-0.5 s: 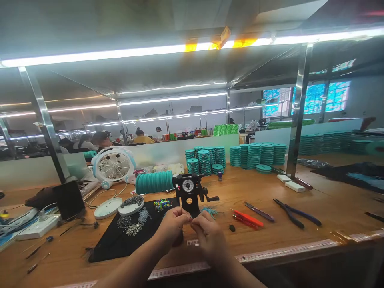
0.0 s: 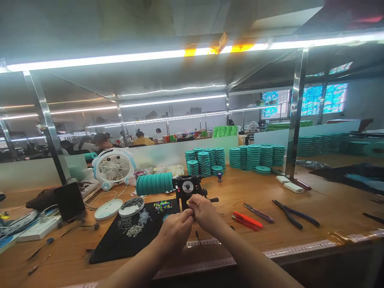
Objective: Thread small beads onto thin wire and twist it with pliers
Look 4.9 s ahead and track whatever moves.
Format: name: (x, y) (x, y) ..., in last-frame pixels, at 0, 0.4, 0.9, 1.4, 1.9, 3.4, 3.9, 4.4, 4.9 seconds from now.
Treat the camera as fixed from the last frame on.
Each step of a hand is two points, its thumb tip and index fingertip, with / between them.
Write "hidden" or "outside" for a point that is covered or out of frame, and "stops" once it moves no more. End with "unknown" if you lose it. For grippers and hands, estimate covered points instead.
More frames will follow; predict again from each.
thin wire with small dark beads: (193, 216) (191, 226) (192, 217) (186, 230) (189, 218) (185, 228) (186, 224) (184, 227) (188, 226)
right hand: (193, 203)/(190, 208) (189, 223)/(190, 234) (192, 206)/(188, 212) (187, 228)/(187, 239) (189, 206)/(187, 214) (187, 229)/(183, 238) (190, 207)/(188, 212) (188, 228)/(184, 237) (190, 209)/(190, 213)

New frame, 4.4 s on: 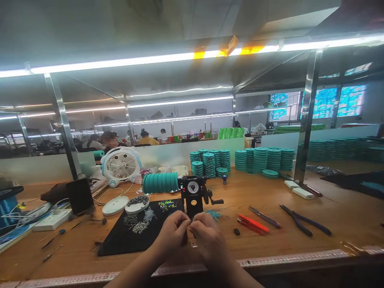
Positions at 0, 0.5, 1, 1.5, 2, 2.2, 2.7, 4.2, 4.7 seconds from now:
thin wire with small dark beads: (190, 226) (193, 225) (189, 228) (194, 228) (191, 219) (192, 221) (194, 220) (202, 219) (204, 221)
left hand: (191, 220)/(190, 227) (191, 226)/(191, 230) (191, 219)/(189, 224) (192, 222)/(193, 230) (188, 214)/(188, 221) (189, 214)/(190, 220) (192, 224)/(196, 230) (201, 217)/(204, 219) (205, 217)/(201, 221)
right hand: (194, 227)/(189, 235) (195, 209)/(196, 212) (188, 225)/(190, 236) (199, 224)/(194, 232) (193, 211)/(191, 219) (194, 211)/(191, 218) (195, 208)/(194, 214) (206, 213)/(205, 219) (206, 210)/(206, 215)

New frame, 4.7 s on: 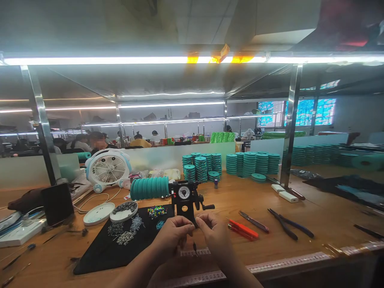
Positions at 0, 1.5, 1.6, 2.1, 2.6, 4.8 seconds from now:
thin wire with small dark beads: (194, 230) (186, 245) (187, 247) (190, 248) (187, 248) (182, 252)
left hand: (195, 225)/(192, 229) (189, 247)/(186, 255) (187, 244)/(184, 251) (188, 248)/(186, 253) (187, 247)/(184, 254) (182, 251)/(183, 254)
right hand: (197, 217)/(197, 223) (187, 236)/(190, 244) (198, 225)/(191, 229) (197, 231)/(194, 235) (190, 247)/(195, 250) (181, 255)/(183, 269)

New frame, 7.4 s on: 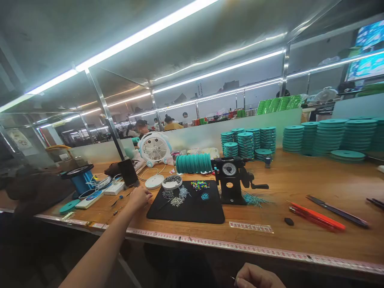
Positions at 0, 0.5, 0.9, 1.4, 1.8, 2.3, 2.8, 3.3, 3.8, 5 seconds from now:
thin wire with small dark beads: hidden hidden hidden (236, 266) (237, 264) (232, 269) (227, 268) (227, 274) (230, 275) (233, 285)

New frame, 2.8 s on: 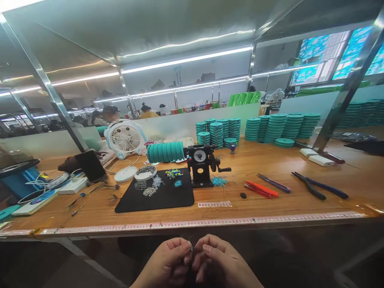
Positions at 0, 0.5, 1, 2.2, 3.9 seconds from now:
thin wire with small dark beads: (191, 246) (191, 252) (193, 252) (196, 259) hidden
left hand: (192, 243)/(185, 259) (191, 244)/(185, 262) (192, 244)/(187, 259) (196, 251)/(192, 262) unknown
right hand: (202, 244)/(196, 251) (196, 272)/(194, 266) (201, 253)/(204, 263) (198, 259)/(204, 271) (297, 178)/(300, 186)

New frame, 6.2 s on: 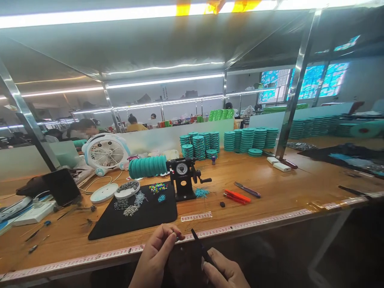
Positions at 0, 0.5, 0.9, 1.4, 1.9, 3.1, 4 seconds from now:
purple-handled thread snips: (247, 190) (247, 190) (241, 189) (230, 188) (224, 185) (259, 192) (259, 192)
thin wire with small dark beads: (179, 239) (191, 223) (198, 212) (210, 194) (210, 191) (220, 185) (180, 261)

